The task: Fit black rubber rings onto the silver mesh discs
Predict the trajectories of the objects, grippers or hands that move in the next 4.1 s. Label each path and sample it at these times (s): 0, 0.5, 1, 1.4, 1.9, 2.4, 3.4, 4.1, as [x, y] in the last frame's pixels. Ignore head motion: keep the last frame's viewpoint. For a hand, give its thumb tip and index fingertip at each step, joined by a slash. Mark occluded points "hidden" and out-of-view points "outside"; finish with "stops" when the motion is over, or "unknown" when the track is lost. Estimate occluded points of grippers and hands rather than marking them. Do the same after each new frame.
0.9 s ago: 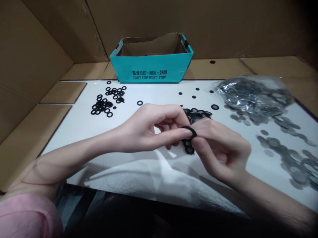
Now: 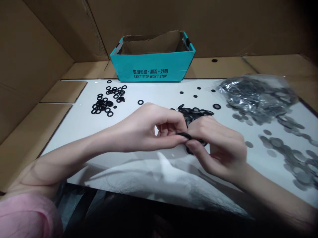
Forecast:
black rubber ring with mesh disc: [184, 136] [195, 135] [197, 139] [190, 135] [192, 130] [187, 133] [191, 137] [192, 135]
left hand: [187, 140]/[181, 143] [196, 149]/[191, 136] [202, 153]/[198, 141] [197, 148]/[190, 133] [189, 136]/[188, 134] [178, 135]/[185, 136] [195, 152]/[198, 136] [196, 147]/[194, 134]
right hand: [184, 141]/[185, 148] [196, 132]/[189, 143] [197, 134]/[187, 152] [194, 136]/[185, 139] [191, 135]/[191, 135] [190, 137]/[185, 137] [193, 132]/[185, 141] [189, 133]/[181, 140]

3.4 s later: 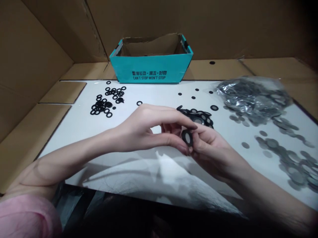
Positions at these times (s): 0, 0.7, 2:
left hand: [191, 153]/[195, 137] [193, 148]/[191, 135] [175, 129]/[187, 118]
right hand: [189, 133]/[182, 142] [186, 134]/[179, 141] [182, 138]/[173, 128]

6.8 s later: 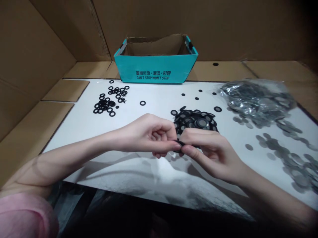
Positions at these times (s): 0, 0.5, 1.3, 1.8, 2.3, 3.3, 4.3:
black rubber ring: [179, 143] [183, 142] [181, 147] [177, 152] [181, 147] [178, 145] [175, 143]
silver mesh disc: [180, 145] [183, 144] [181, 147] [177, 153] [181, 148] [178, 147] [175, 144]
left hand: [182, 150]/[172, 148] [187, 148]/[179, 149] [186, 153]/[178, 152] [180, 158]/[171, 158] [184, 150]/[176, 152] [176, 150]/[172, 151] [176, 150]/[173, 150]
right hand: [180, 145]/[183, 159] [182, 144]/[186, 159] [182, 148]/[184, 160] [180, 151]/[184, 165] [181, 147]/[188, 161] [178, 148]/[182, 158] [178, 146]/[180, 153]

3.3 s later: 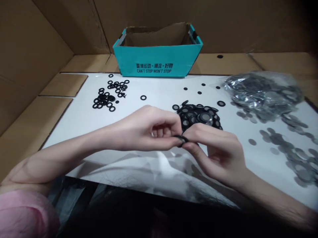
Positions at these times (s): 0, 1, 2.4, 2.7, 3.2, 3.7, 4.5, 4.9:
black rubber ring: [180, 139] [177, 136] [179, 138] [184, 138] [186, 139] [183, 138] [178, 133] [175, 132]
silver mesh disc: [180, 141] [177, 138] [179, 139] [184, 138] [186, 139] [183, 138] [178, 133] [190, 126]
left hand: [179, 145]/[174, 145] [179, 144]/[175, 144] [177, 144]/[175, 148] [192, 151]/[191, 133] [188, 148]/[189, 142] [191, 156]/[187, 139] [192, 157]/[175, 133] [189, 143]/[175, 132]
right hand: [181, 142]/[184, 153] [181, 140]/[182, 147] [182, 140]/[183, 148] [187, 132]/[189, 145] [189, 133]/[184, 148] [190, 132]/[180, 142] [186, 131]/[175, 133] [171, 136]/[172, 133]

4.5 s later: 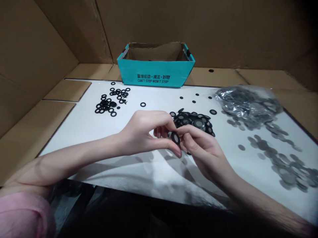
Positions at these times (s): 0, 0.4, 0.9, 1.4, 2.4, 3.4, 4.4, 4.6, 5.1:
black rubber ring: [175, 138] [172, 137] [198, 124] [198, 124] [198, 124] hidden hidden hidden hidden
silver mesh disc: [175, 138] [186, 131] [198, 124] [198, 124] [198, 124] hidden hidden hidden hidden
black rubber ring: hidden hidden hidden hidden [124, 95] [172, 135] [177, 137] [175, 142] [177, 134]
silver mesh disc: hidden hidden hidden hidden [242, 145] [175, 136] [177, 138] [175, 142] [177, 135]
left hand: [187, 157]/[172, 137] [184, 146]/[172, 136] [143, 86]/[139, 75] [124, 99]/[121, 96] [126, 101]/[124, 96] [174, 143]/[169, 140] [180, 144]/[171, 144] [177, 149]/[169, 147] [180, 139]/[174, 139]
right hand: [182, 135]/[173, 137] [169, 139]/[169, 137] [196, 115]/[192, 113] unknown

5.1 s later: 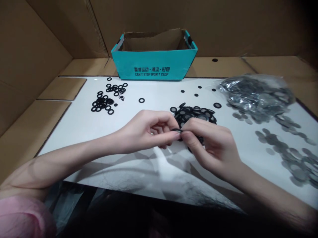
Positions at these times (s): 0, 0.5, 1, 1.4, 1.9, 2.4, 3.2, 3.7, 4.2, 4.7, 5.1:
black rubber ring: [178, 133] [171, 137] [171, 139] [176, 137] [178, 132] [173, 137] [183, 133] [179, 135] [187, 135] [181, 138] [185, 136]
silver mesh disc: [178, 134] [172, 138] [171, 140] [176, 138] [178, 134] [174, 139] [183, 133] [179, 137] [187, 136] [181, 139] [185, 137]
left hand: [182, 138]/[175, 138] [175, 142]/[169, 142] [174, 144]/[168, 143] [180, 145]/[172, 144] [181, 135]/[176, 137] [171, 142]/[171, 142] [179, 142]/[178, 140] [182, 138]/[175, 140] [187, 146]/[184, 142] [181, 141]/[180, 148] [187, 146]/[186, 145]
right hand: [183, 132]/[182, 145] [177, 137]/[180, 148] [177, 140]/[178, 151] [180, 137]/[181, 149] [181, 135]/[180, 146] [176, 138]/[176, 145] [183, 132]/[180, 142] [182, 138]/[182, 146] [186, 135]/[181, 146] [183, 142]/[179, 151] [184, 137]/[182, 146]

